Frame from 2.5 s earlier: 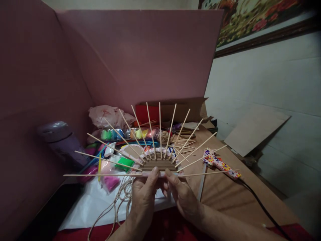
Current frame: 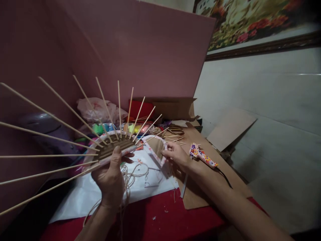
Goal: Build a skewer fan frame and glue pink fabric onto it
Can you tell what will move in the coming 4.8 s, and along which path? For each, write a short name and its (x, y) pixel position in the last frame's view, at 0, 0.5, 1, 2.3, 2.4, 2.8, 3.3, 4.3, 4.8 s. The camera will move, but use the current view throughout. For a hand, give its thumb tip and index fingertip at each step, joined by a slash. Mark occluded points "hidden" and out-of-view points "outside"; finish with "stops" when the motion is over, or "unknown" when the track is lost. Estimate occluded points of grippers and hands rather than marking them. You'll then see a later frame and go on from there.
cardboard fan frame with radiating skewers: (113, 147) (122, 143) (144, 131) (150, 140) (150, 140) (151, 145) stops
cardboard semicircle covered in pink dotted fabric: (156, 148) (183, 139) (190, 134) (174, 140) (174, 140) (174, 139) (171, 143) (169, 147) (173, 144)
left hand: (123, 149)/(113, 143) (126, 148)/(128, 146) (143, 135)/(145, 137) (148, 143)/(149, 141) (148, 144)/(149, 141) (152, 149)/(154, 145) (169, 160)/(167, 165) (164, 163)/(168, 170) (165, 164)/(168, 164)
right hand: (162, 153)/(165, 152) (184, 144)/(185, 148) (191, 147)/(191, 145) (178, 151)/(179, 148) (178, 150)/(179, 149) (178, 148)/(179, 150) (173, 154)/(175, 153) (171, 159)/(171, 160) (173, 155)/(174, 156)

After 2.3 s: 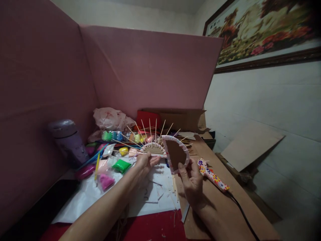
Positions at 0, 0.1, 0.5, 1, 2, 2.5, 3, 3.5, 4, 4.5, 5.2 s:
cardboard fan frame with radiating skewers: (153, 150) (153, 150) (154, 156) stops
cardboard semicircle covered in pink dotted fabric: (176, 153) (176, 153) (176, 152) (173, 156) (170, 160) (174, 157) (175, 156) (174, 158) (172, 160) (160, 179) (161, 177)
left hand: (152, 153)/(153, 151) (152, 154)/(153, 151) (155, 160)/(157, 156) (170, 174)/(167, 179) (163, 177)/(168, 185) (165, 178)/(168, 179) (165, 178)/(171, 179) (165, 178)/(166, 181) (165, 178)/(166, 187) (146, 162)/(150, 167) (149, 166)/(147, 166)
right hand: (180, 165)/(181, 162) (180, 165)/(182, 163) (180, 162)/(181, 165) (175, 168)/(177, 167) (172, 173)/(173, 174) (174, 169)/(176, 170) (174, 169)/(175, 169) (172, 170)/(176, 175) (173, 172)/(175, 174) (164, 188)/(164, 185) (164, 183)/(162, 181)

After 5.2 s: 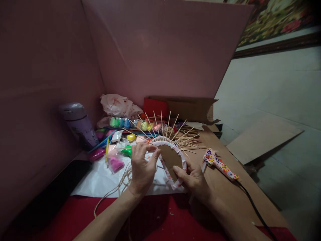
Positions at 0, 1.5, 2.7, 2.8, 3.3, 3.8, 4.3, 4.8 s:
cardboard semicircle covered in pink dotted fabric: (171, 161) (161, 142) (167, 170) (165, 169) (172, 172) (175, 168) (171, 152) (179, 154)
left hand: (159, 150)/(156, 150) (158, 152)/(159, 157) (179, 169)/(173, 169) (178, 170)/(174, 171) (153, 147)/(153, 157) (170, 184)/(180, 177) (162, 152)/(164, 147) (161, 149)/(169, 154)
right hand: (174, 167)/(171, 166) (211, 149)/(207, 145) (167, 182)/(165, 180) (166, 180)/(162, 176) (197, 159)/(192, 152) (190, 156)/(186, 153) (188, 154)/(188, 146) (189, 151)/(188, 154)

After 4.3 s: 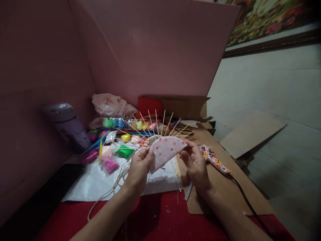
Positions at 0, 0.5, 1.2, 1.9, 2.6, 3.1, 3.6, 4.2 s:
cardboard fan frame with radiating skewers: (155, 139) (155, 139) (155, 139) (155, 139) (155, 139) (164, 140) (160, 138) (164, 130)
cardboard semicircle covered in pink dotted fabric: (166, 151) (174, 152) (189, 143) (174, 155) (162, 172) stops
left hand: (156, 151)/(159, 146) (156, 148)/(164, 153) (155, 154)/(153, 151) (159, 155)/(161, 157) (142, 150)/(141, 150) (144, 144)/(146, 143) (139, 142)/(142, 143) (140, 143)/(145, 138)
right hand: (182, 152)/(182, 144) (183, 149)/(182, 152) (197, 143)/(196, 143) (185, 147)/(185, 146) (175, 158)/(173, 156) (174, 152)/(172, 154) (165, 143)/(164, 144) (173, 139)/(172, 140)

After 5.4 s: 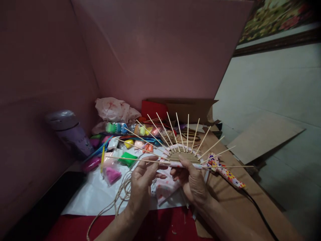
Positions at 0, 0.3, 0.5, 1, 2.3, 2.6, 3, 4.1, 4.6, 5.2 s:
left hand: (157, 164)/(157, 158) (157, 165)/(158, 160) (155, 163)/(157, 160) (156, 163)/(160, 164) (154, 162)/(158, 162) (154, 161)/(158, 162) (154, 162)/(158, 161) (164, 166)/(165, 167) stops

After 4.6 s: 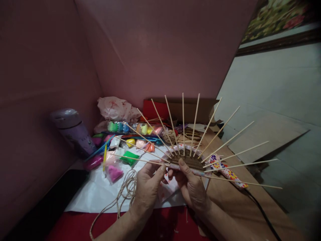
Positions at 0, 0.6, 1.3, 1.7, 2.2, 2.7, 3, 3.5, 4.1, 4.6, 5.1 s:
left hand: (166, 165)/(167, 166) (166, 166)/(169, 167) (167, 166)/(170, 168) (167, 166)/(169, 168) (168, 166)/(169, 168) (168, 167)/(170, 169) (167, 168)/(171, 170) (168, 167)/(170, 170) (168, 167)/(169, 171) stops
right hand: (181, 161)/(174, 166) (182, 161)/(176, 168) (179, 161)/(174, 169) (178, 162)/(173, 171) (180, 162)/(172, 169) (180, 160)/(173, 172) (182, 160)/(174, 174) (180, 162)/(173, 170) (180, 163)/(172, 166) (178, 164)/(174, 170) (178, 163)/(173, 171)

